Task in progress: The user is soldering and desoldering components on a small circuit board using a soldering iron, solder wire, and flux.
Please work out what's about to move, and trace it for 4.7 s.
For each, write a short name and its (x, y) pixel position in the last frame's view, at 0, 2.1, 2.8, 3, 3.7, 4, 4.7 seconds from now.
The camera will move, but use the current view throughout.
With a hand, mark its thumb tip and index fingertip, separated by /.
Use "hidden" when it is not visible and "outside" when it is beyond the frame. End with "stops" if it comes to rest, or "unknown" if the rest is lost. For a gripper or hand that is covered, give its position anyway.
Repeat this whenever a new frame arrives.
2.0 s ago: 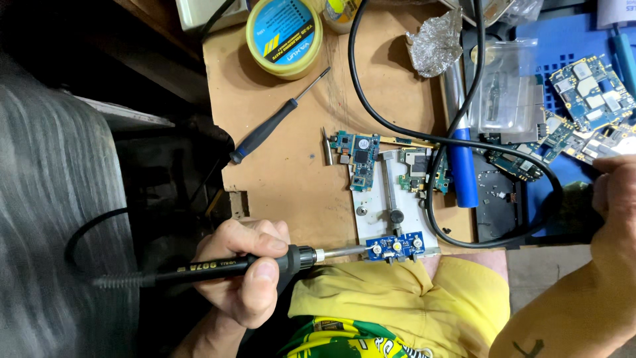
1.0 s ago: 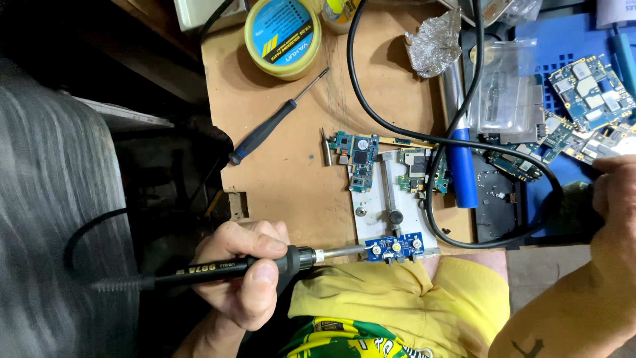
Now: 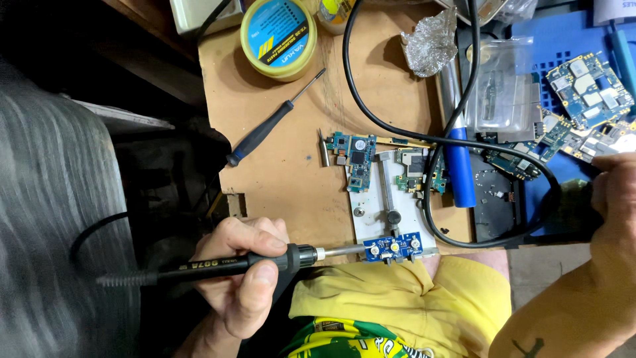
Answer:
black soldering iron: (237, 264) outside outside outside outside outside outside
left hand: (268, 267)/(277, 254) outside outside outside outside outside outside
right hand: (630, 162)/(598, 168) outside unknown

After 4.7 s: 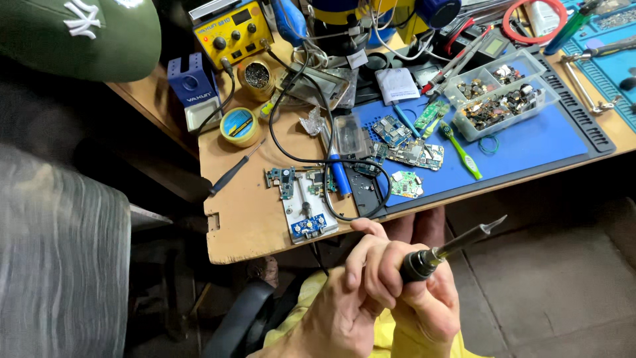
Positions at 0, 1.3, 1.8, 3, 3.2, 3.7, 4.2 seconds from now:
black soldering iron: (413, 266) (415, 270) (415, 263) (214, 320) (139, 316) (162, 286) (194, 259)
left hand: (389, 293)/(398, 289) (384, 306)/(384, 309) (387, 283)/(393, 285) (196, 316)/(218, 319) (114, 333)/(136, 302) (147, 295)/(171, 272) (183, 248)/(179, 235)
right hand: (413, 282)/(398, 298) (408, 287)/(400, 299) (407, 272)/(394, 287) outside/(206, 288) outside/(176, 330) (262, 355)/(252, 345) (285, 339)/(276, 333)

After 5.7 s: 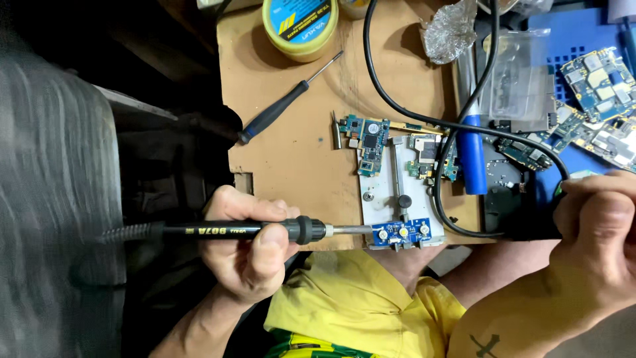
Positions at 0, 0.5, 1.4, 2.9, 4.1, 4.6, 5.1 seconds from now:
black soldering iron: (248, 230) (247, 233) (245, 230) (246, 231) (245, 229) (243, 229) (242, 241)
left hand: (275, 226)/(273, 214) (280, 231)/(278, 222) (277, 232)/(274, 221) (277, 231)/(273, 221) (276, 229)/(273, 220) (274, 228)/(271, 220) (258, 243)/(260, 230)
right hand: (612, 192)/(570, 187) (604, 189)/(562, 194) (601, 194)/(566, 200) (598, 190)/(564, 207) (594, 195)/(564, 200) (600, 194)/(565, 199) (374, 295)/(377, 230)

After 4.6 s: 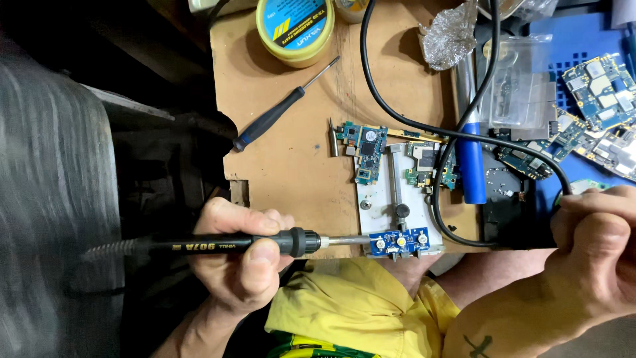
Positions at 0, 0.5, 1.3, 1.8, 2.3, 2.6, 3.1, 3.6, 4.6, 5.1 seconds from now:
black soldering iron: (237, 244) (236, 256) (245, 252) (245, 251) (241, 256) (244, 257) (261, 274) (276, 283) (276, 286) (280, 288)
left hand: (269, 242)/(266, 232) (252, 259)/(255, 243) (279, 253)/(274, 237) (280, 252)/(274, 233) (269, 256)/(264, 246) (277, 256)/(274, 243) (295, 274)/(290, 254) (317, 289)/(307, 263) (322, 293)/(313, 264) (324, 292)/(316, 263)
right hand: (601, 202)/(565, 206) (372, 311)/(374, 243) (630, 189)/(600, 199) (609, 176)/(588, 181) (607, 173)/(584, 181) (603, 176)/(580, 182) (611, 171)/(588, 179) stops

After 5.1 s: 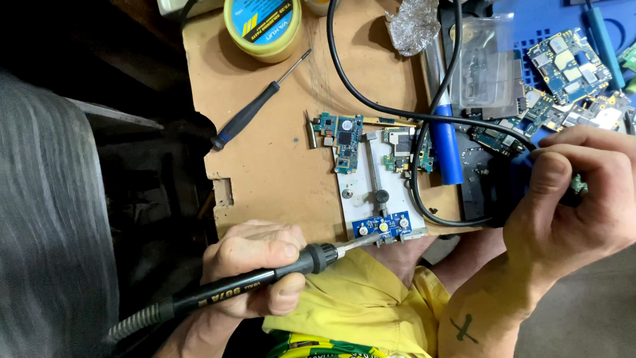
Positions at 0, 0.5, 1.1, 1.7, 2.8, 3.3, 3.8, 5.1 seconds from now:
black soldering iron: (253, 279) (234, 268) (222, 250) (219, 247) (194, 245) (194, 249) (193, 251) (188, 255)
left hand: (297, 281)/(288, 254) (277, 276)/(268, 253) (254, 242)/(254, 232) (253, 242)/(253, 231) (210, 246)/(222, 233) (215, 248)/(231, 232) (215, 249)/(229, 238) (206, 258)/(223, 245)
right hand: (563, 146)/(548, 154) (566, 147)/(548, 155) (563, 145)/(544, 154) (562, 146)/(542, 158) (486, 69)/(478, 65) unknown

